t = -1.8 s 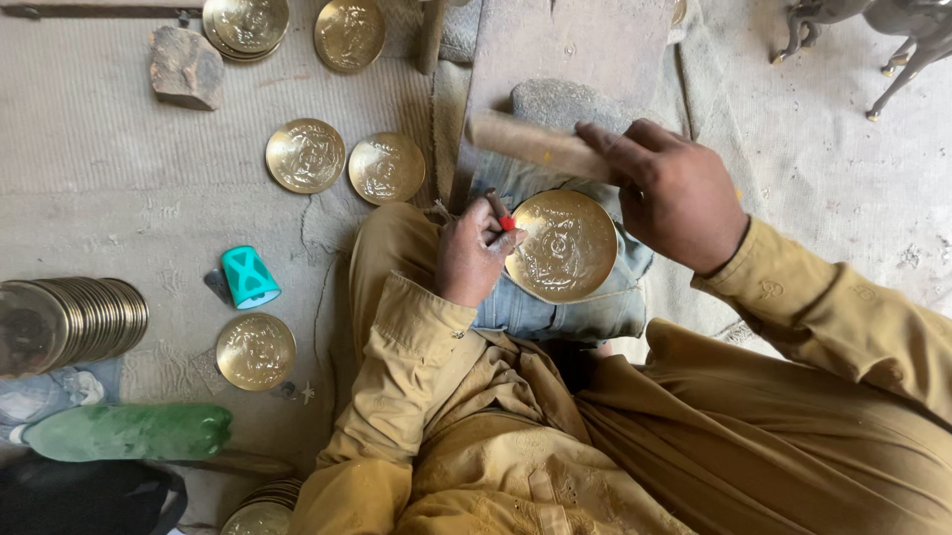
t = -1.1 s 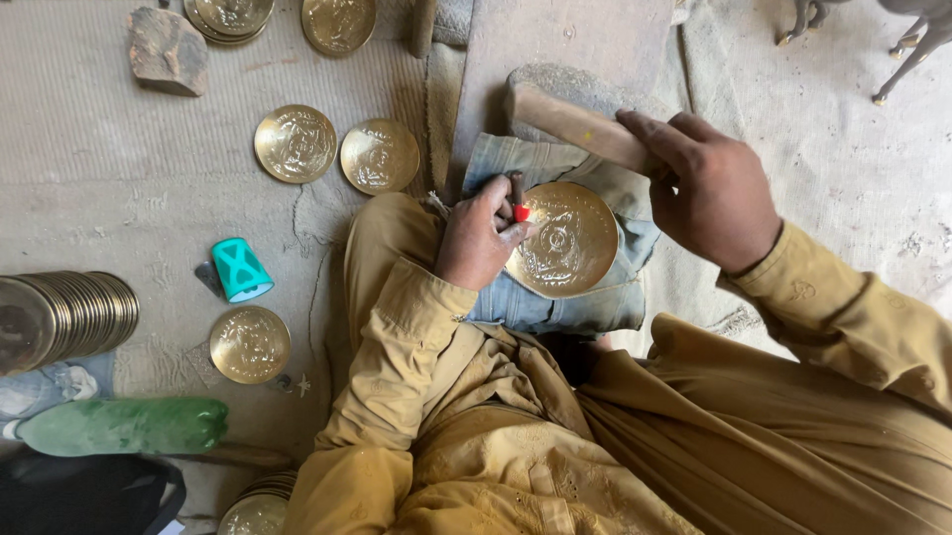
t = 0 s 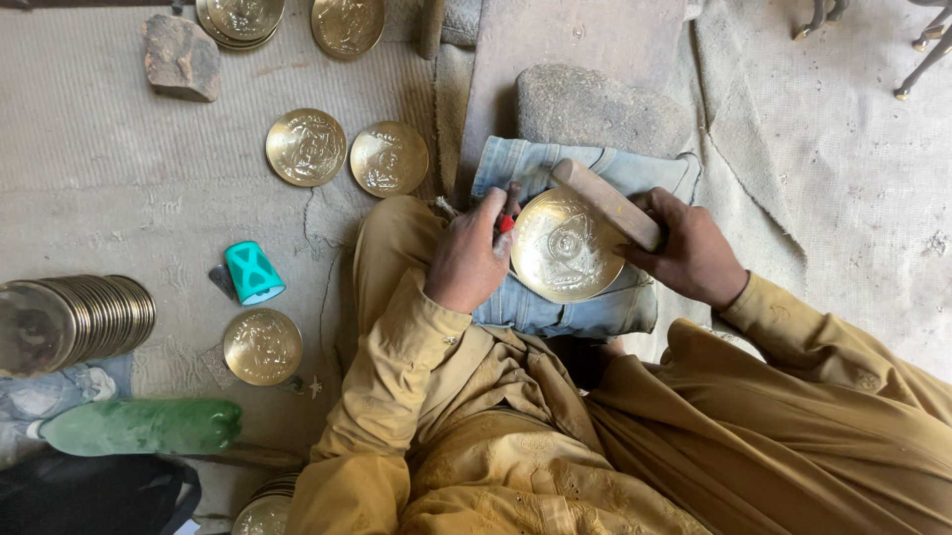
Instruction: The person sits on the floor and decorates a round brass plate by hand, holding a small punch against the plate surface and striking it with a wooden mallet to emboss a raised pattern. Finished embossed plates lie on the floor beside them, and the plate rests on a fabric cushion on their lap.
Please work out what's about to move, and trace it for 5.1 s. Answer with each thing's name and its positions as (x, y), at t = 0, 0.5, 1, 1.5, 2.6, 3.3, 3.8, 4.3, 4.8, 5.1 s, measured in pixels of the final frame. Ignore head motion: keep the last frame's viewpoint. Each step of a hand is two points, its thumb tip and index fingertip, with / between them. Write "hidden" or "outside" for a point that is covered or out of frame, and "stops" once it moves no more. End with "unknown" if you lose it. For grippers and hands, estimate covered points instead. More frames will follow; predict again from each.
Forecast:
round embossed brass plate: (567, 245) (577, 217) (567, 220) (571, 235) stops
wooden mallet stick with yellow handle: (625, 217) (658, 186) (636, 202) (641, 168) (639, 176) (639, 159) (638, 172) (632, 162) (636, 172) (634, 162)
small metal punch with red band: (507, 218) (510, 212) (515, 218) (523, 204) (529, 209) (528, 214) (526, 217) (527, 220) stops
left hand: (516, 229)/(508, 205) (515, 214)/(517, 194) (529, 223)/(515, 211) (539, 218)/(523, 189) (545, 221)/(526, 202) (544, 228)/(523, 209) (545, 234)/(528, 208) (547, 237)/(529, 215) (548, 238)/(533, 216) (549, 242)/(533, 224)
right hand: (619, 252)/(628, 213) (624, 214)/(644, 190) (615, 234)/(630, 211) (677, 195)/(654, 137) (661, 165)/(626, 151) (671, 159)/(636, 144) (663, 159)/(631, 150) (666, 163)/(625, 152) (661, 161)/(627, 146) (669, 161)/(632, 142)

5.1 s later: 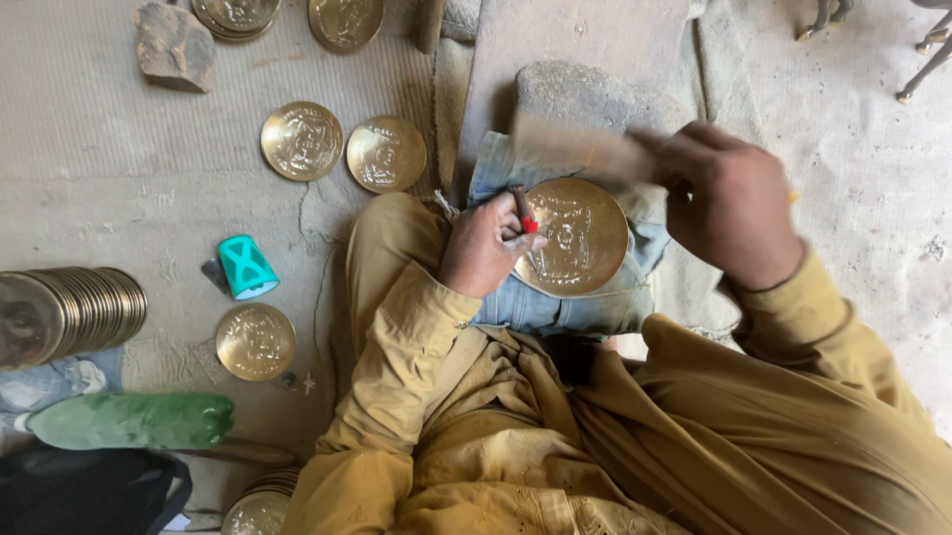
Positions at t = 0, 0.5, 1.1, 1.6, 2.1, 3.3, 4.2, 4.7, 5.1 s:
round embossed brass plate: (568, 238) (568, 238) (565, 243) (566, 220) (544, 221) (559, 225) stops
wooden mallet stick with yellow handle: (634, 160) (639, 177) (625, 238) (673, 198) (629, 206) (665, 205) (629, 178) (615, 148) (605, 140)
small metal punch with red band: (528, 221) (531, 224) (509, 212) (482, 223) (470, 210) (512, 230) stops
left hand: (547, 240)/(530, 221) (547, 245)/(536, 221) (517, 223)/(509, 201) (498, 237)/(488, 219) (487, 218)/(474, 202) (530, 237)/(519, 222) (540, 241)/(516, 220) stops
right hand: (669, 160)/(632, 140) (661, 162)/(623, 156) (612, 272)/(623, 254) (628, 229)/(643, 197) (595, 237)/(618, 216) (637, 240)/(652, 217) (651, 169)/(595, 153) (656, 151)/(612, 121) (634, 140)/(602, 106)

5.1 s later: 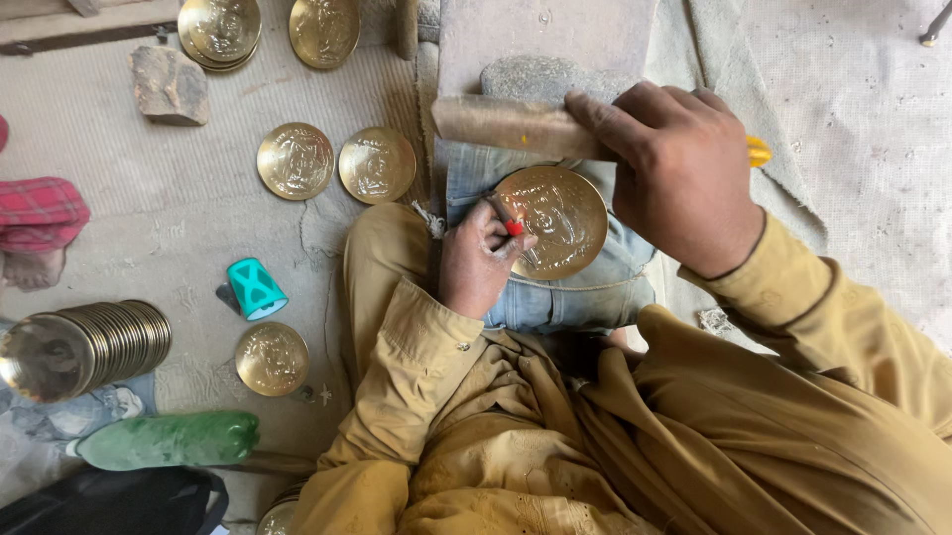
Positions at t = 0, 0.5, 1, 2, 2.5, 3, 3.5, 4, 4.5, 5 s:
wooden mallet stick with yellow handle: (580, 132) (600, 219) (627, 204) (685, 189) (723, 178) (691, 193) (728, 189) (683, 199) (718, 207) (677, 219)
small metal punch with red band: (512, 224) (470, 200) (476, 212) (561, 201) (568, 205) (573, 208) (575, 213) (575, 214) (579, 220) (581, 226)
left hand: (533, 240)/(517, 221) (486, 206)/(468, 192) (496, 214)/(479, 206) (569, 220)/(563, 171) (572, 222)/(574, 177) (576, 226)/(574, 196) (575, 228)/(577, 203) (576, 235)/(583, 201) (571, 241)/(584, 208) (576, 250)/(577, 225)
right hand: (611, 129)/(572, 98) (593, 248)/(607, 225) (600, 233)/(625, 216) (711, 191)/(695, 161) (718, 199)/(737, 155) (712, 194)/(699, 164) (705, 219)/(736, 170) (712, 209)/(700, 179) (690, 225)/(710, 194) (699, 235)/(691, 198)

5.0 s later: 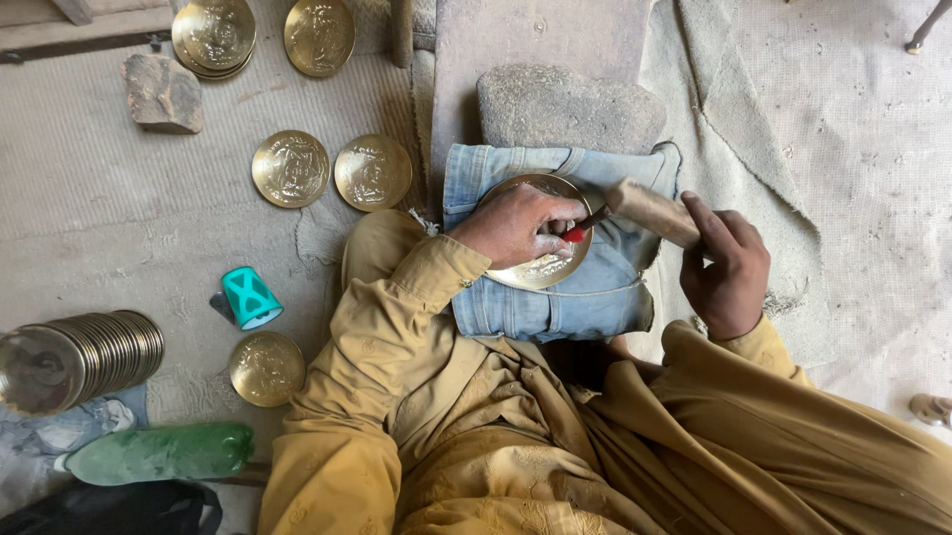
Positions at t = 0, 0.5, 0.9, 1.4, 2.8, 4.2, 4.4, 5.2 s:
wooden mallet stick with yellow handle: (672, 224) (708, 225) (707, 232) (665, 239) (655, 166) (622, 154) (611, 144) (604, 157)
small metal punch with red band: (577, 232) (579, 236) (579, 240) (575, 244) (528, 203) (521, 208) (519, 210) (515, 217)
left hand: (573, 256)/(574, 231) (571, 262)/(583, 233) (570, 265)/(582, 235) (562, 265)/(582, 237) (532, 225)/(527, 178) (536, 226)/(518, 195) (534, 229)/(517, 199) (534, 234)/(518, 216)
right hand: (694, 240)/(686, 203) (679, 241)/(698, 228) (679, 242)/(703, 254) (677, 253)/(678, 216) (669, 188)/(662, 132) (658, 141)/(620, 128) (655, 141)/(612, 121) (642, 150)/(588, 139)

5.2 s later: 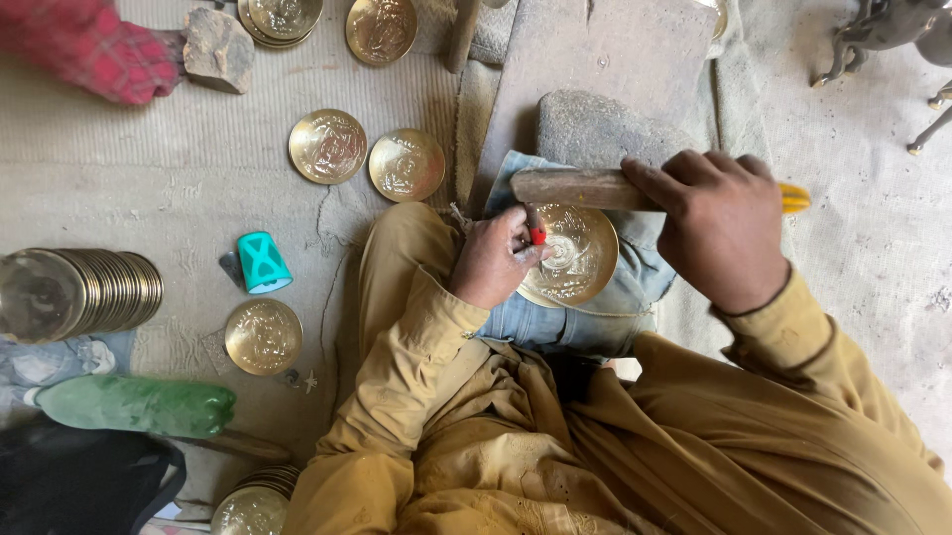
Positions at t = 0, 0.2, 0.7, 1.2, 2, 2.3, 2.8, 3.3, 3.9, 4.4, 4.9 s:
wooden mallet stick with yellow handle: (637, 190) (636, 190) (611, 168) (618, 194) (606, 187) (608, 192) (595, 171) (642, 220) (665, 229) (702, 252) (733, 231)
small metal punch with red band: (537, 232) (536, 232) (532, 237) (531, 242) (526, 245) (527, 245) (528, 247) (494, 242) (532, 234) (595, 244) (590, 237)
left hand: (553, 251)/(541, 232) (552, 253)/(535, 237) (553, 255)/(535, 241) (550, 260)/(531, 248) (551, 262)/(532, 248) (551, 265)/(527, 254) (554, 265)/(534, 252) (520, 248)/(503, 237) (553, 248)/(541, 223) (594, 268)/(603, 212) (595, 261)/(596, 221)
right hand: (673, 190)/(625, 171) (661, 184)/(622, 173) (647, 169)/(620, 139) (656, 197)/(603, 174) (634, 186)/(595, 161) (632, 194)/(596, 172) (625, 173)/(604, 140) (638, 248)/(648, 224) (630, 250)/(654, 239) (671, 268)/(700, 257) (692, 250)/(725, 249)

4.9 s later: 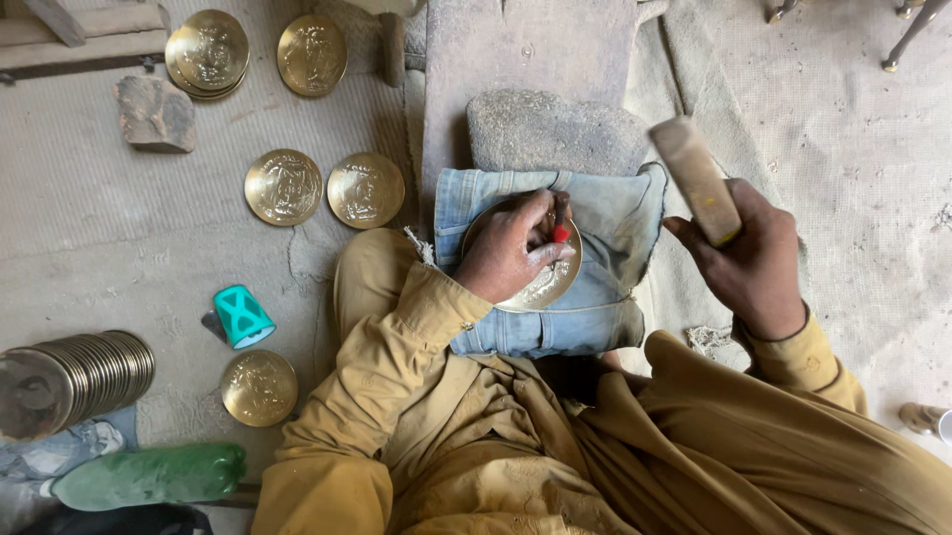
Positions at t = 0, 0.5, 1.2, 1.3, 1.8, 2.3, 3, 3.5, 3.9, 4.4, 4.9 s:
wooden mallet stick with yellow handle: (705, 196) (676, 210) (688, 223) (703, 212) (682, 242) (688, 249) (611, 234) (667, 224) (726, 219) (709, 240) (756, 243)
small metal punch with red band: (561, 229) (561, 229) (572, 237) (573, 238) (582, 249) (574, 245) (510, 260) (569, 232) (580, 229) (597, 238) (598, 239)
left hand: (571, 252)/(563, 212) (573, 252)/(562, 221) (578, 263)/(573, 226) (577, 262)/(574, 227) (578, 275)/(583, 242) (577, 272)/(588, 226) (524, 265)/(513, 245) (579, 251)/(572, 213) (588, 251)/(584, 211) (597, 258)/(613, 214) (593, 261)/(613, 213)
right hand: (667, 223)/(700, 216) (696, 209)/(697, 211) (694, 231)/(693, 213) (689, 236)/(701, 226) (690, 257)/(694, 241) (669, 259)/(680, 256) (576, 244)/(605, 232) (626, 239)/(652, 232) (684, 237)/(710, 232) (725, 241)/(728, 238) (707, 251)/(722, 255)

